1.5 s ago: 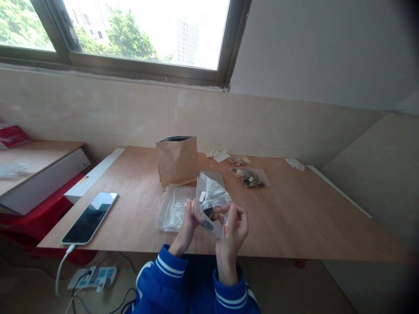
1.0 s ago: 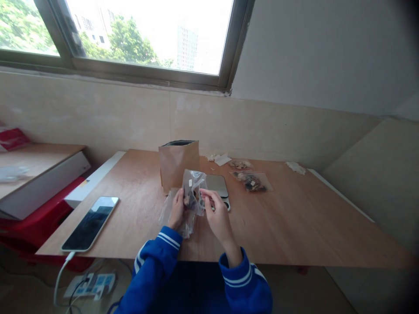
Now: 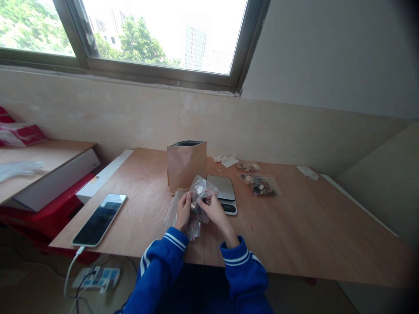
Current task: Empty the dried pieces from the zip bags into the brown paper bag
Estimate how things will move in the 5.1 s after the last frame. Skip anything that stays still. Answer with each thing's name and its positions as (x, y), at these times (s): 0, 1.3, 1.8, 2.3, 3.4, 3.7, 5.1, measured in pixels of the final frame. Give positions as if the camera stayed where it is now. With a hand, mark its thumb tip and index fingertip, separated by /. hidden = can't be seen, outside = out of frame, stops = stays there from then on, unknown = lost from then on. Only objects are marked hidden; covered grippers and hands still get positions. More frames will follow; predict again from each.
handful of dried pieces: hidden (216, 175) (193, 134) (189, 132) (186, 142) (189, 138) hidden
left hand: (192, 193)/(195, 197) (184, 191)/(189, 193) stops
right hand: (198, 199)/(202, 191) (218, 173)/(219, 168) (191, 134)/(193, 130) (189, 135)/(188, 128) (187, 145)/(185, 140) (189, 141)/(188, 134) (192, 224)/(184, 201)

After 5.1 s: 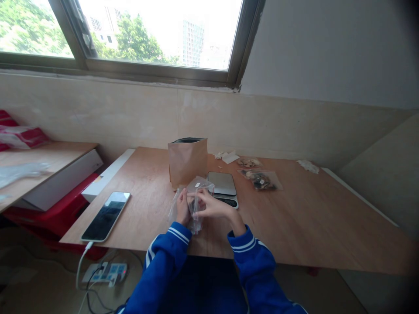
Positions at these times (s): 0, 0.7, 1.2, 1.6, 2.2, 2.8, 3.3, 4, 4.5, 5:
clear zip bag: (199, 195) (198, 194) (199, 192) (199, 192) (200, 194) (199, 194) (198, 194) (200, 191) (209, 190) (204, 200)
handful of dried pieces: hidden hidden (206, 188) (214, 189) (221, 154) (187, 139) hidden hidden hidden hidden
right hand: (194, 218)/(187, 197) (196, 194)/(195, 189) (196, 188)/(198, 185) (204, 190)/(204, 183) (223, 143)/(218, 147) (182, 138)/(179, 139) (182, 137)/(183, 141) (220, 178)/(220, 182) (227, 181)/(228, 183) (207, 199)/(209, 192)

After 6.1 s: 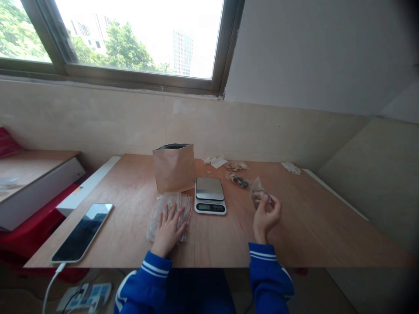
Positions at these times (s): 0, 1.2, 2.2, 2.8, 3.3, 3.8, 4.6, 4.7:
clear zip bag: (260, 194) (190, 211) (215, 215) (182, 199) (180, 204) (179, 204) (177, 199) (177, 199)
left hand: (185, 222)/(184, 208) (200, 214)/(202, 220) (187, 213)/(194, 218) (171, 199)/(180, 202) (170, 204)/(175, 202) (171, 205)/(177, 206) (176, 205)/(178, 204) (179, 206)/(178, 203)
right hand: (267, 197)/(268, 196) (202, 217)/(196, 215) (237, 213)/(227, 206) (194, 198)/(187, 191) (178, 197)/(176, 191) (176, 199)/(178, 197) (180, 192)/(184, 188) (182, 189)/(183, 189)

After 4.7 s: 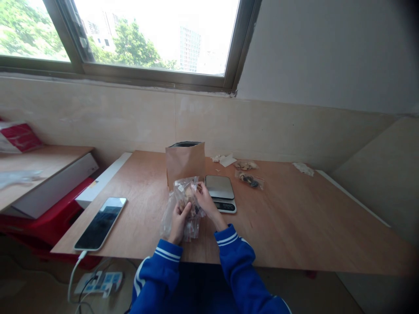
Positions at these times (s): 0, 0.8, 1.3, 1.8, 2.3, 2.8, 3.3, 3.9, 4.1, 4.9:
handful of dried pieces: hidden (200, 193) (204, 193) (207, 140) (188, 143) hidden hidden hidden hidden hidden
handful of dried pieces: hidden hidden hidden hidden hidden hidden hidden (200, 193) (203, 189) (198, 136)
right hand: (193, 187)/(194, 186) (192, 193)/(193, 189) (196, 190)/(196, 190) (199, 137)/(199, 138) (180, 141)/(182, 146) (186, 140)/(186, 140) (190, 195)/(187, 193) (192, 200)/(193, 196) (195, 195)/(198, 190) (196, 133)/(202, 131)

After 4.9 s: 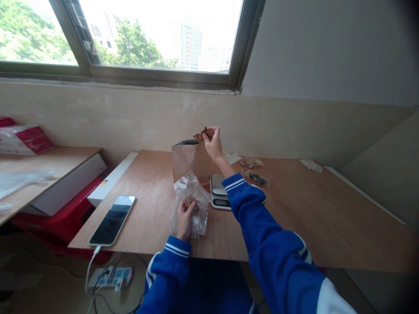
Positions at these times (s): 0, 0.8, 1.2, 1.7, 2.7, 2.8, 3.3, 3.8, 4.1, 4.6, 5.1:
handful of dried pieces: hidden hidden hidden hidden (201, 193) (202, 192) (215, 165) (195, 141) hidden hidden hidden
right hand: (202, 131)/(208, 129) (190, 144)/(192, 146) (205, 155)/(205, 159) (194, 194)/(194, 192) (196, 200)/(197, 194) (198, 199)/(199, 192) (215, 165)/(216, 160) (194, 143)/(191, 140) (195, 137)/(193, 138) (200, 132)/(193, 131) (208, 152)/(207, 152)

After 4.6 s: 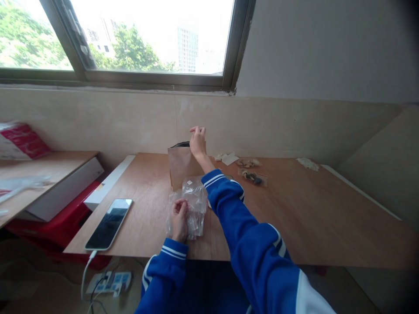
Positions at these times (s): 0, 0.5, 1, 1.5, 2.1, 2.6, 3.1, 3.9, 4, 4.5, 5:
clear zip bag: (193, 197) (195, 195) (221, 203) (205, 209) (190, 210) (187, 211) stops
clear zip bag: (253, 179) (253, 179) (253, 179) (253, 179) (253, 178) (253, 183) (236, 204) (206, 201) (207, 201) (207, 202) (219, 208)
left hand: (187, 203)/(184, 202) (188, 203)/(185, 202) (201, 211)/(202, 211) (195, 202)/(194, 201) (194, 210)/(193, 196) (197, 215)/(195, 202) (220, 215)/(222, 212) (218, 212)/(222, 219) (219, 211)/(221, 218) (220, 210)/(220, 221) (219, 213)/(216, 225)
right hand: (195, 135)/(189, 133) (204, 154)/(202, 154) (232, 182)/(227, 189) (216, 191)/(210, 195) (256, 183)/(260, 178) (259, 187)/(260, 191) (247, 209)/(250, 210) (221, 214)/(218, 215) (222, 213)/(217, 216) (223, 216)/(216, 217) (234, 214)/(228, 216)

